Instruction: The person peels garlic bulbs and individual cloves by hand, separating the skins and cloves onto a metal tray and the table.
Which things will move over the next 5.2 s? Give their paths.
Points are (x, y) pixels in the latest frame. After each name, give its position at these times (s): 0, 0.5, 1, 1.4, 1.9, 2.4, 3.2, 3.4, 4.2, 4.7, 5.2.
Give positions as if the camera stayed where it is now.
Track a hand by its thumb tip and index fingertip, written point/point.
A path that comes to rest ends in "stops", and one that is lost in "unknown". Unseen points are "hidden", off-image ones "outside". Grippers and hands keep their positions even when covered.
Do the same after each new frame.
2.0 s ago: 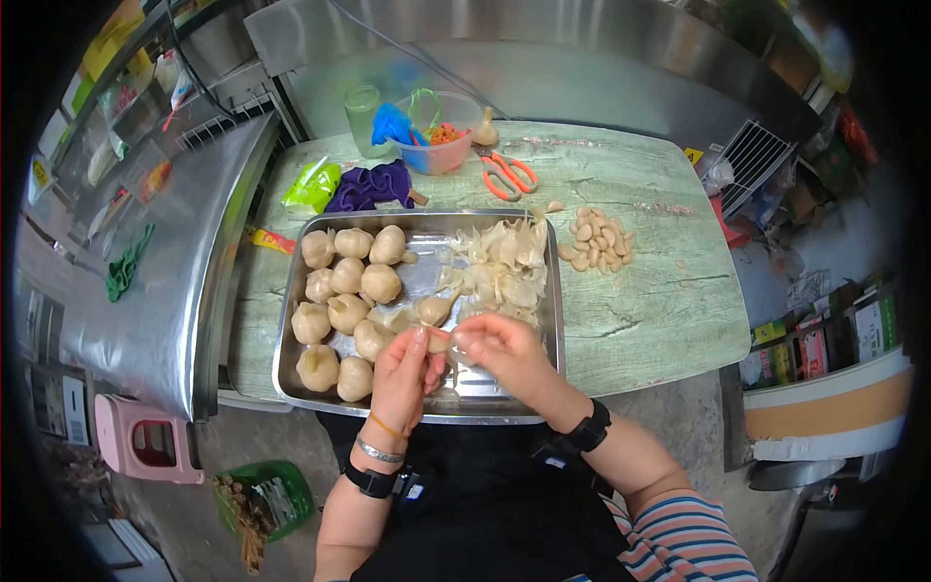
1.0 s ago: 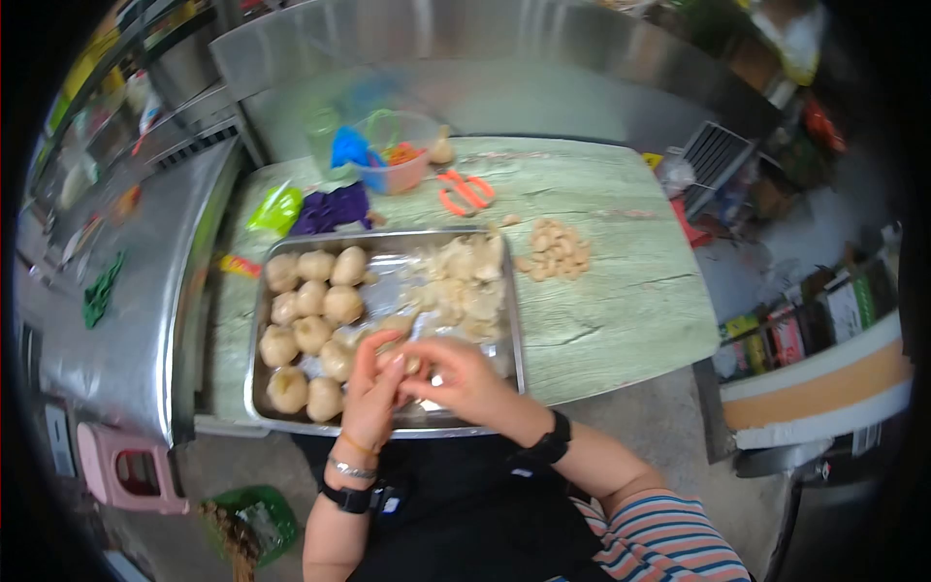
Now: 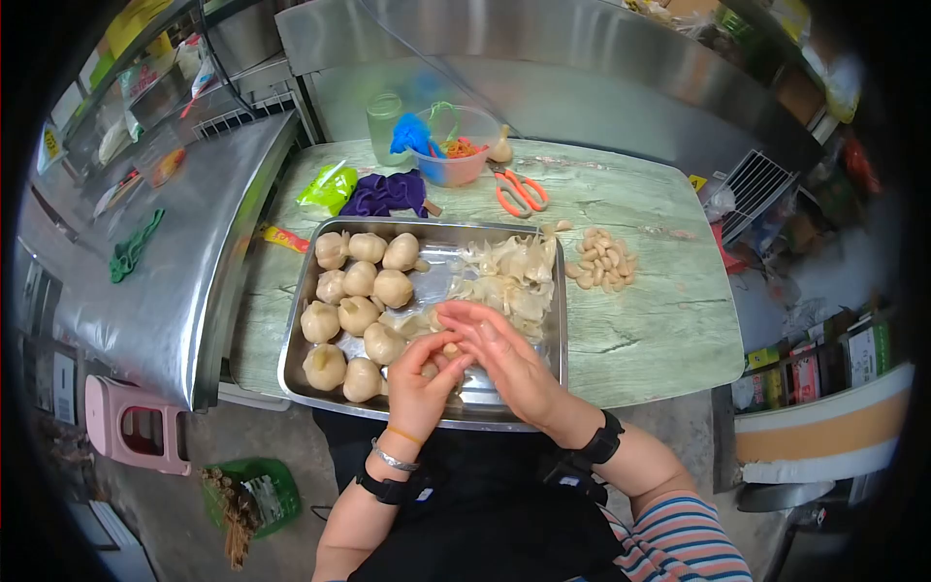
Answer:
small garlic clove: (451, 351) (462, 356) (470, 360) (453, 349) (465, 354) (469, 360) hidden hidden hidden hidden hidden
partial garlic bulb: (431, 319) (431, 319) (431, 319) (431, 319) (431, 319) (431, 319) (431, 319) (431, 319) (471, 340) stops
left hand: (471, 359)/(458, 334) (457, 361)/(464, 331) (470, 366)/(472, 334) (457, 353)/(454, 334) (453, 346)/(453, 337) (457, 344)/(471, 344) (463, 358)/(451, 328) (411, 334)/(411, 316) (475, 357)/(453, 323) (477, 356)/(461, 336) (473, 355)/(467, 336)
right hand: (491, 320)/(456, 305) (476, 357)/(472, 349) (479, 356)/(482, 356) (480, 343)/(477, 340) (475, 353)/(474, 349) (472, 357)/(476, 355) (567, 285)/(570, 276) (589, 263)/(592, 250) (473, 356)/(472, 323) (477, 363)/(475, 328) (478, 361)/(476, 334)

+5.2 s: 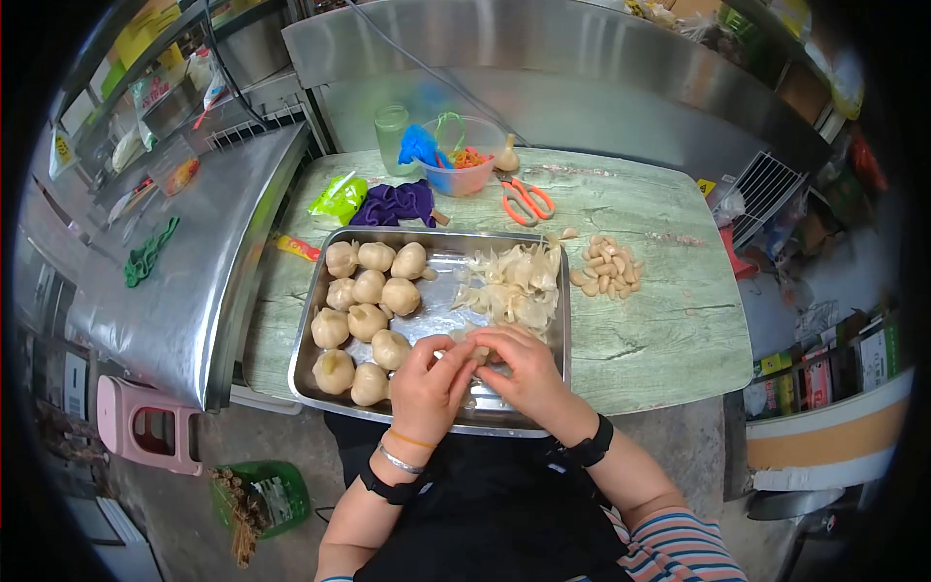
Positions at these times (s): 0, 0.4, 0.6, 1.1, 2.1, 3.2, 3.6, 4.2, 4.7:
partial garlic bulb: (476, 354) hidden hidden hidden (477, 352) (499, 360) (497, 359) (507, 357) (497, 350)
left hand: (475, 361)/(468, 343) (475, 368)/(469, 367) (466, 363)/(462, 358) (468, 374)/(460, 371) (446, 354)/(444, 348) (482, 367)/(481, 347) (479, 369)/(476, 347) (470, 358)/(470, 340) (481, 364)/(470, 325)
right hand: (481, 367)/(479, 341) (478, 373)/(477, 354) (475, 371)/(476, 355) (478, 369)/(484, 363) (471, 371)/(483, 347) (489, 338)/(497, 351) (498, 328)/(494, 342) (483, 364)/(486, 327) (495, 345)/(497, 333)

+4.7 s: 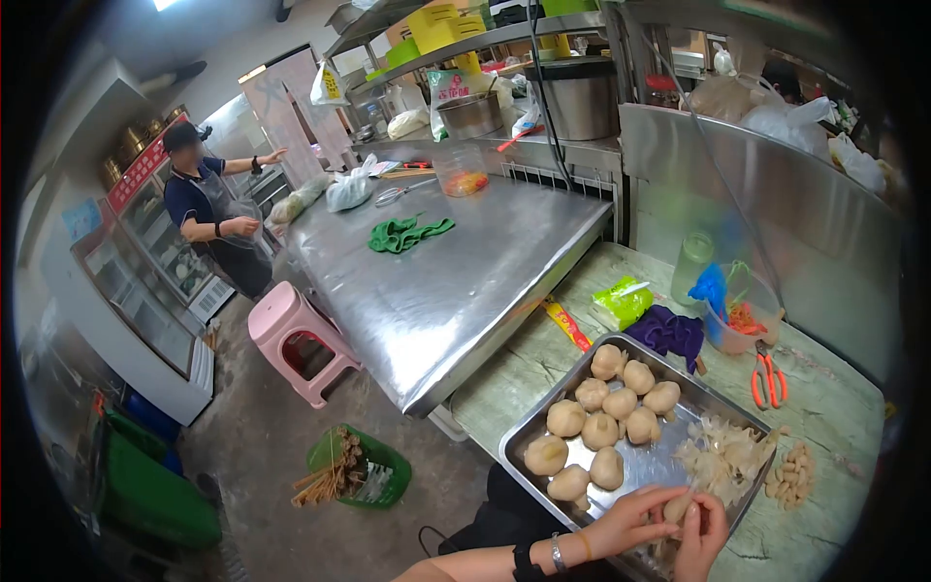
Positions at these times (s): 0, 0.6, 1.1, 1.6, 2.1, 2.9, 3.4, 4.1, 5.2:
partial garlic bulb: (678, 508) (672, 506) (666, 505) (672, 509) (676, 514) (654, 506) (666, 514) (657, 495) hidden
left hand: (671, 520)/(684, 485) (669, 514)/(673, 492) (663, 506)/(666, 489) (667, 515)/(664, 498) (665, 528)/(677, 508) (662, 516)/(674, 504) (665, 521)/(667, 503) (659, 490)/(667, 492) (666, 519)/(669, 514)
right hand: (687, 508)/(694, 499) (682, 508)/(684, 502) (684, 508)/(680, 509) (687, 505)/(683, 505) (692, 506)/(688, 511) (722, 500)/(723, 503) (675, 510)/(678, 510) (701, 500)/(689, 500) (700, 494)/(686, 500)

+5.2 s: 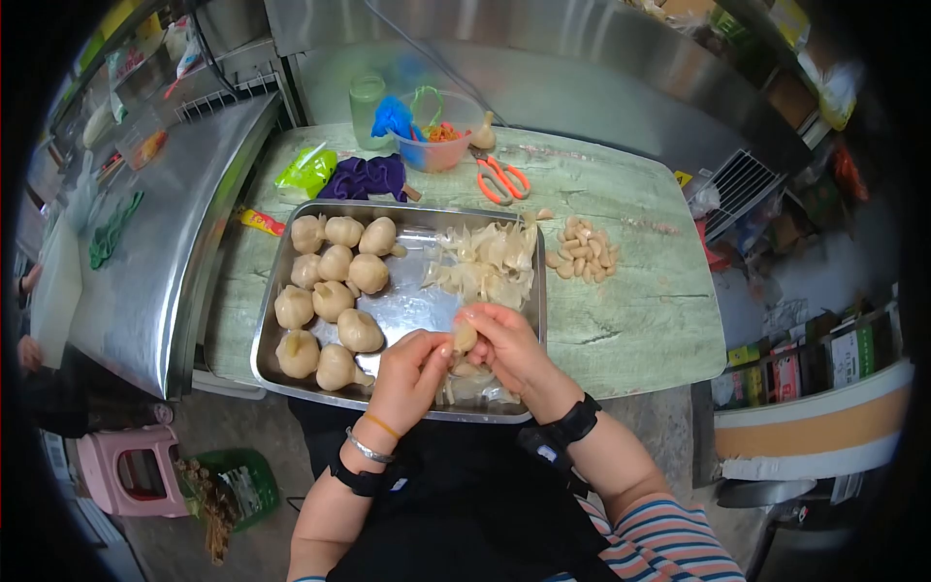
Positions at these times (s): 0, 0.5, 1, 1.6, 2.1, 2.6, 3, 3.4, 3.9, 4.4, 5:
partial garlic bulb: hidden (424, 359) (422, 359) (429, 367) (419, 359) (409, 350) (400, 342) (408, 348) hidden hidden (409, 350)
plump garlic clove: (464, 338) (463, 341) (457, 348) (464, 346) (451, 343) (451, 309) (423, 327) (430, 334) (442, 339) (448, 344) (433, 338)
left hand: (448, 348)/(449, 341) (453, 356)/(457, 353) (443, 362)/(447, 360) (455, 358)/(454, 356) (439, 343)/(443, 349) (412, 322)/(423, 319) (428, 335)/(423, 312) (436, 341)/(438, 324) (449, 348)/(446, 322) (455, 353)/(456, 325) (434, 349)/(435, 325)
right hand: (470, 305)/(459, 318) (470, 309)/(459, 321) (455, 315)/(447, 332) (461, 310)/(453, 329) (456, 308)/(444, 329) (475, 296)/(464, 299) (449, 336)/(446, 325) (449, 347)/(452, 344) (456, 347)/(457, 334) (461, 347)/(469, 340) (462, 329)/(459, 328)

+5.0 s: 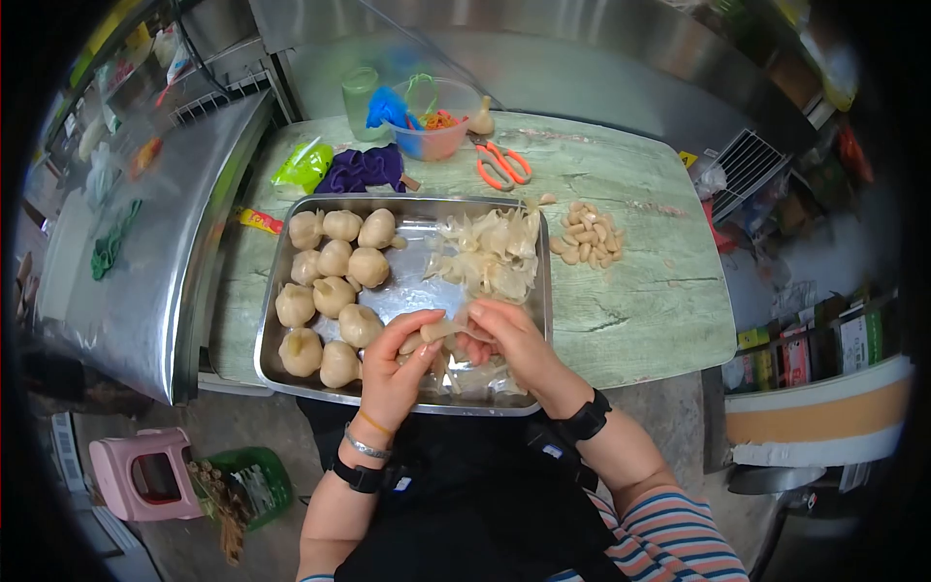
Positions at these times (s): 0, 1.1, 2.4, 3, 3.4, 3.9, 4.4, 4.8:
partial garlic bulb: (410, 345) hidden hidden (417, 370) (411, 360) (402, 347) (434, 320) (444, 335)
plump garlic clove: (435, 332) (447, 338) hidden hidden (496, 322) hidden hidden hidden
left hand: (436, 342)/(436, 318) (431, 328)/(440, 326) (413, 312)/(442, 311) (394, 317)/(432, 292) (442, 337)/(446, 313) (388, 322)/(414, 293) (428, 337)/(420, 291) (435, 339)/(439, 323)
right hand: (464, 321)/(461, 320) (459, 338)/(463, 337) (437, 343)/(432, 306) (433, 346)/(428, 332) (496, 290)/(482, 287) (598, 194)/(591, 188) (439, 338)/(439, 302) (462, 330)/(447, 313)

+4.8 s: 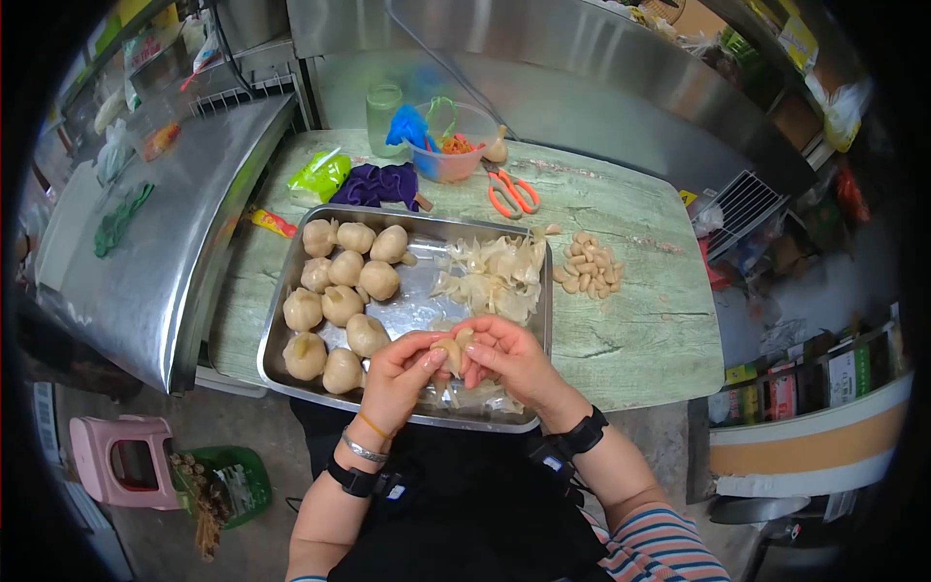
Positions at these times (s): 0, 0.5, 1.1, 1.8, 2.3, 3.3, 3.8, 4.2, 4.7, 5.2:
thin garlic clove: hidden hidden hidden (439, 348) (457, 360) (449, 347) (400, 332) hidden hidden hidden
pale garlic clove: hidden hidden (483, 351) (500, 341) (493, 359) (488, 353) (496, 347) (481, 361) (478, 367) (448, 345)
left hand: (442, 354)/(447, 339) (450, 362)/(447, 345) (449, 357)/(442, 344) (444, 352)/(438, 339) (446, 363)/(452, 350) (439, 345)/(440, 337) (391, 319)/(412, 320) (474, 365)/(467, 344) (484, 371)/(474, 355) (438, 338)/(436, 328)
right hand: (470, 347)/(456, 330) (458, 362)/(462, 348) (458, 355)/(461, 350) (478, 339)/(470, 335) (467, 359)/(467, 359) (462, 350)/(455, 348) (467, 343)/(463, 327) (496, 321)/(457, 311) (481, 329)/(452, 328) (464, 351)/(459, 339)

